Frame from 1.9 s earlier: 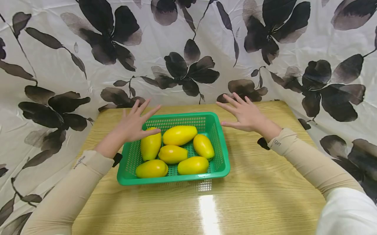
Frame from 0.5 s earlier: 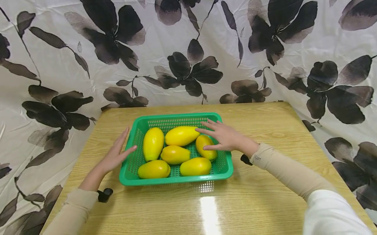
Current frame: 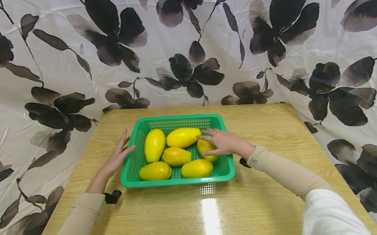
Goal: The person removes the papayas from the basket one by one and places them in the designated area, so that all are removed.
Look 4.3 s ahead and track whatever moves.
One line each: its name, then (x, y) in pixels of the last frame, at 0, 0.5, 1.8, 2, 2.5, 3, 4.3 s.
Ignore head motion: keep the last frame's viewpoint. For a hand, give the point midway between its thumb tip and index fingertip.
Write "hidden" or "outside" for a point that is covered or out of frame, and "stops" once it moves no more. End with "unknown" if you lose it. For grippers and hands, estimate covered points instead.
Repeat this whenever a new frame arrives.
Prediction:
yellow papaya: (207, 149) (207, 149) (207, 150) (208, 150) (206, 148) (209, 142) (230, 129)
right hand: (194, 145) (193, 146) (191, 149) (191, 149) (191, 146) (196, 139) (218, 125)

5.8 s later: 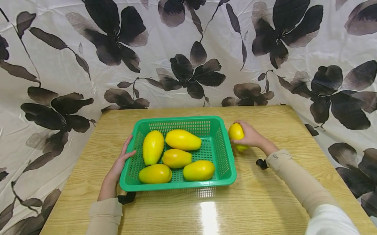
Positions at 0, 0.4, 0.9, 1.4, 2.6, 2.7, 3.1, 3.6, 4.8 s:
right hand: (227, 131) (226, 136) (224, 137) (224, 137) (229, 115) (228, 115) (221, 111) (203, 108) (171, 119)

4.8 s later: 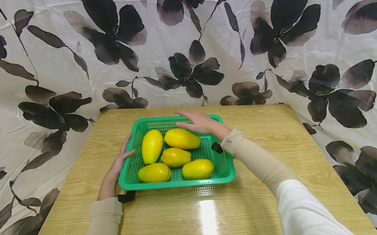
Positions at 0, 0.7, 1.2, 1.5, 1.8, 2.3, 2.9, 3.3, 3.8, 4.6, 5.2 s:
large yellow papaya: (182, 139) (182, 139) (182, 139) (182, 141) (182, 141) (181, 141) (181, 141) (181, 140) (180, 136) (187, 125) (198, 118)
right hand: (170, 118) (167, 128) (164, 133) (164, 136) (165, 138) (165, 140) (166, 141) (166, 140) (163, 136) (170, 124) (180, 117)

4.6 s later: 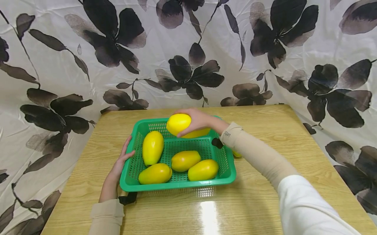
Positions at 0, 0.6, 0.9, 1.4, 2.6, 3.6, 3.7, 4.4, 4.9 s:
large yellow papaya: (188, 126) (199, 119) (207, 116) (219, 118) (249, 120) (253, 131) (253, 132) (253, 138) (253, 140)
right hand: (170, 125) (181, 118) (189, 115) (202, 114) (233, 112) (239, 121) (239, 123) (239, 128) (239, 130)

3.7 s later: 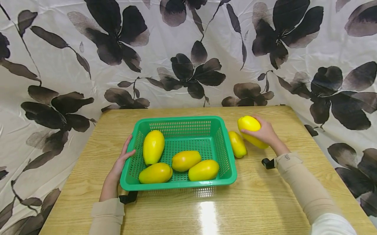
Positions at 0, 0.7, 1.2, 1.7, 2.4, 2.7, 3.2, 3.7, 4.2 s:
large yellow papaya: (254, 132) (254, 138) (253, 140) (253, 141) (252, 141) (252, 141) (248, 141) stops
right hand: (240, 122) (240, 128) (240, 130) (239, 131) (238, 132) (238, 131) (241, 128) (238, 119) (223, 118)

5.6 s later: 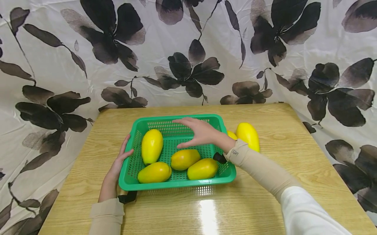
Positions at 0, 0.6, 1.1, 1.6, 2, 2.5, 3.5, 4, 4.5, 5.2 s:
small orange-yellow papaya: (186, 159) (186, 159) (186, 159) (183, 159) (183, 159) (183, 159) (182, 153) (185, 144) (196, 133) (224, 126)
right hand: (170, 133) (167, 146) (170, 152) (169, 157) (168, 160) (166, 161) (169, 157) (173, 148) (183, 136) (209, 127)

